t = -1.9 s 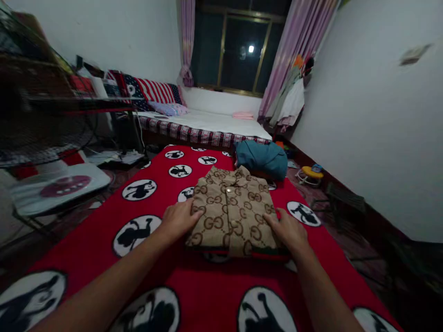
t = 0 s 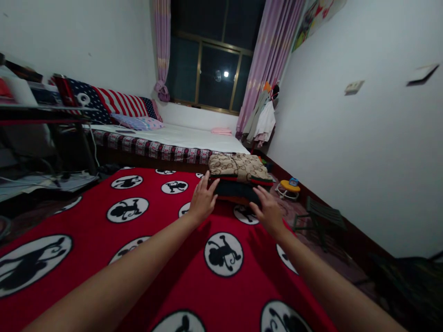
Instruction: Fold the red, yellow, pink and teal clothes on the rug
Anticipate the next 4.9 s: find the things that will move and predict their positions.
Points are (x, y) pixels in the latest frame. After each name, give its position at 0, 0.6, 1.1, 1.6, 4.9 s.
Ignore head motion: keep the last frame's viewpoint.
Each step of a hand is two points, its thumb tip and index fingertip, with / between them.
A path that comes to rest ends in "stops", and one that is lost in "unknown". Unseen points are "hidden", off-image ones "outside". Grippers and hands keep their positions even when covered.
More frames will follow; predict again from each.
teal garment: (237, 189) (237, 189) (237, 189) (237, 189) (152, 206)
left hand: (215, 195)/(219, 180) (211, 291)/(207, 260) (179, 274)/(199, 285) (194, 311)/(202, 283) (123, 223)/(116, 212)
right hand: (253, 203)/(253, 189) (229, 281)/(235, 256) outside/(172, 301) outside/(170, 305) unknown

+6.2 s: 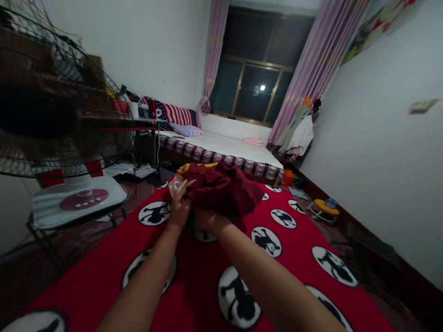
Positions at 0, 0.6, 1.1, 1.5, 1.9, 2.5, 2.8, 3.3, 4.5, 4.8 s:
dark red sweatshirt: (221, 189) (218, 199) (254, 229) (249, 233) (246, 230) (232, 229) (223, 220) hidden (188, 269) (188, 269)
left hand: (190, 193)/(195, 184) (193, 211)/(195, 207) (203, 222)/(203, 200) (208, 217)/(220, 212) (209, 216)/(216, 208) (196, 205)/(207, 197) (177, 199)/(190, 191) (169, 197)/(178, 186) (198, 200)/(214, 196) (194, 205)/(202, 192)
right hand: (192, 224)/(185, 216) (232, 224)/(234, 201) (310, 232)/(317, 228) (227, 237)/(228, 220) (294, 219)/(298, 215) (261, 233)/(261, 230) (254, 248)/(251, 248) unknown

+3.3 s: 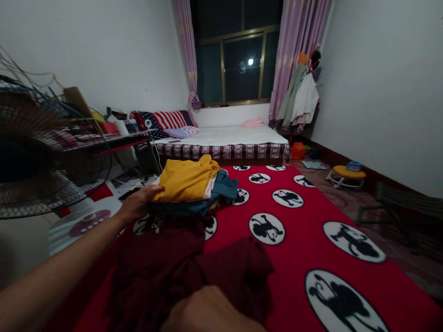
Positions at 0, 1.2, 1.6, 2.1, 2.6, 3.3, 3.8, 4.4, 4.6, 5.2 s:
teal garment: (213, 195) (213, 195) (213, 195) (213, 195) (213, 195) (188, 186) (188, 212) (191, 214) stops
pale pink sweatshirt: (209, 189) (209, 189) (209, 189) (209, 189) (209, 189) (151, 177) (200, 200) (194, 203) stops
mustard yellow sweatshirt: (187, 179) (187, 179) (187, 179) (179, 176) (174, 177) (124, 178) (172, 186) (179, 182) (179, 183) (186, 162)
left hand: (154, 206)/(163, 193) (185, 202)/(201, 193) (180, 208)/(188, 193) (216, 188)/(211, 170) (201, 169)/(194, 162) (149, 175)/(136, 169) (204, 183)/(201, 177) (177, 186)/(173, 175) (170, 193)/(163, 184) (185, 169)/(178, 157)

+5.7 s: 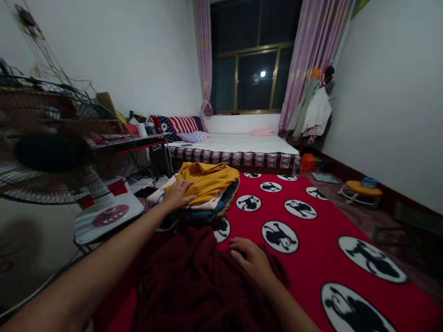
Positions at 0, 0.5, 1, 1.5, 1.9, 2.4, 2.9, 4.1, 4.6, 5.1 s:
mustard yellow sweatshirt: (204, 182) (201, 183) (196, 191) stops
dark red sweatshirt: (197, 281) (197, 281) (197, 281) (237, 292) (272, 301) (269, 300) (265, 252) (262, 242) (272, 279) (271, 279)
left hand: (196, 195)/(194, 184) (181, 191)/(181, 192) (199, 214)/(204, 197) (194, 234)/(197, 213) (259, 285)/(256, 251) (248, 271)/(256, 271) (259, 231)/(259, 213) (250, 260)/(258, 247) (246, 329)/outside (250, 264)/(249, 237)
right hand: (233, 252)/(228, 250) (233, 251)/(228, 249) (229, 260)/(224, 248) (294, 244)/(299, 226) (309, 257)/(317, 242) (330, 257)/(331, 249) (366, 266)/(391, 262) (304, 273)/(295, 254) (350, 259)/(343, 243) (290, 256)/(297, 241)

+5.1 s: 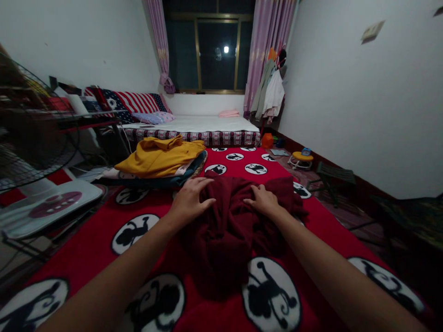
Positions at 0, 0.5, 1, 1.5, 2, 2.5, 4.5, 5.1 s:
dark red sweatshirt: (235, 221) (240, 225) (251, 233) (231, 191) (235, 198) (236, 195) (235, 206) (238, 206)
left hand: (213, 202)/(212, 186) (217, 229)/(227, 220) (223, 238)/(235, 216) (197, 161)/(197, 148) (232, 221)/(237, 214) (213, 228)/(221, 230) (187, 220)/(193, 218) (174, 228)/(194, 217)
right hand: (246, 198)/(251, 187) (227, 193)/(224, 191) (296, 217)/(293, 216) (269, 164)/(271, 152) (269, 229)/(265, 210) (276, 237)/(266, 236) unknown

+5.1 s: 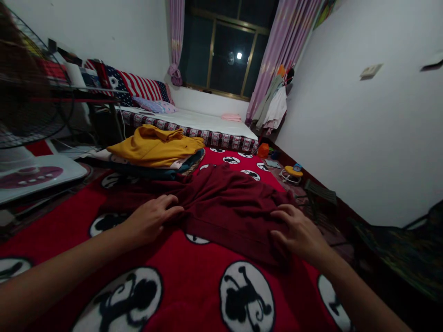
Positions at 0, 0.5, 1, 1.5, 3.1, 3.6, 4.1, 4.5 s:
dark red sweatshirt: (228, 207) (223, 202) (227, 227) (235, 227) (241, 194) (233, 197) stops
left hand: (160, 221)/(183, 213) (156, 209)/(168, 212) (145, 240)/(153, 253) (228, 202)/(230, 192) (227, 161)/(227, 152) (222, 188)/(219, 179) (220, 189)/(217, 179) (212, 206)/(214, 192)
right hand: (280, 232)/(271, 219) (290, 229)/(278, 226) (294, 266)/(284, 261) (261, 191)/(267, 181) (255, 163)/(258, 154) (259, 188)/(263, 184) (236, 192)/(241, 185) (239, 192)/(241, 187)

